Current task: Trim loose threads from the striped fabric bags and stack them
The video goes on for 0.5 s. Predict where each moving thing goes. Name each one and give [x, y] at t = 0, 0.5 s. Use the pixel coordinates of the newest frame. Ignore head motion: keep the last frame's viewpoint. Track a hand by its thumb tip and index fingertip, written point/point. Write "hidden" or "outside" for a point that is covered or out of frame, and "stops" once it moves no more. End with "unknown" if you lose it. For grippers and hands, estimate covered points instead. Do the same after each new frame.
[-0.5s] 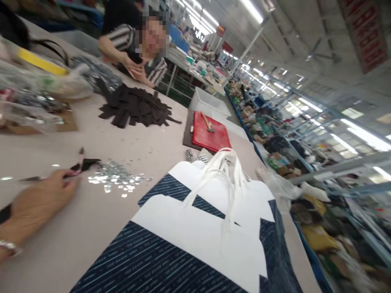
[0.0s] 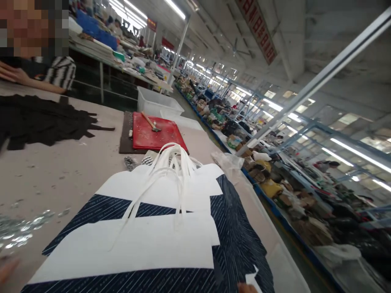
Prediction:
navy striped bag panel with white top and handle: [134, 269] [152, 247]

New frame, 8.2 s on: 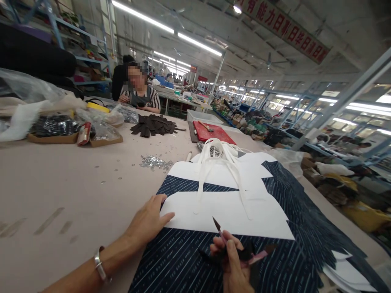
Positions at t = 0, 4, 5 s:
navy striped bag panel with white top and handle: [214, 243] [133, 257] [123, 273]
pink thread snips with black cloth wrap: [241, 255] [173, 233] [174, 254]
left hand: [170, 212]/[168, 199] [111, 249]/[109, 254] [112, 247]/[108, 239]
right hand: [228, 236]/[223, 233] [159, 234]/[156, 246] [150, 259]/[151, 260]

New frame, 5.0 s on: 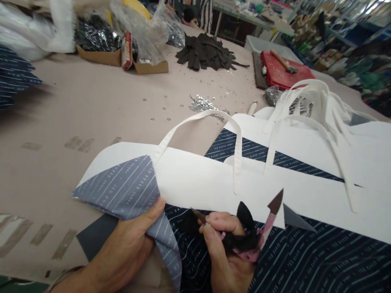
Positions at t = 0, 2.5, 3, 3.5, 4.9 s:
navy striped bag panel with white top and handle: [177, 216] hidden [134, 146] [56, 121] [56, 121]
pink thread snips with black cloth wrap: [246, 240] hidden [314, 220] [305, 249] [235, 258]

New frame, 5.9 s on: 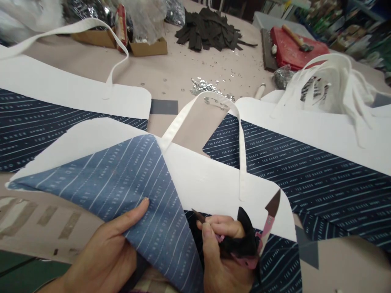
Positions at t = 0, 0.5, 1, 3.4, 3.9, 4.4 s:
navy striped bag panel with white top and handle: [174, 208] [170, 208] [170, 210] [100, 111] stops
navy striped bag panel with white top and handle: [312, 163] [312, 163] [312, 163] [371, 179] [247, 204] [150, 223]
pink thread snips with black cloth wrap: [246, 244] [238, 241] [251, 252] hidden hidden [222, 232]
left hand: [152, 199]/[155, 190] [154, 201]/[156, 193] [146, 202]/[150, 192] [264, 105]/[256, 110] unknown
right hand: [208, 221]/[212, 234] [202, 222]/[205, 232] [213, 229]/[216, 242] unknown

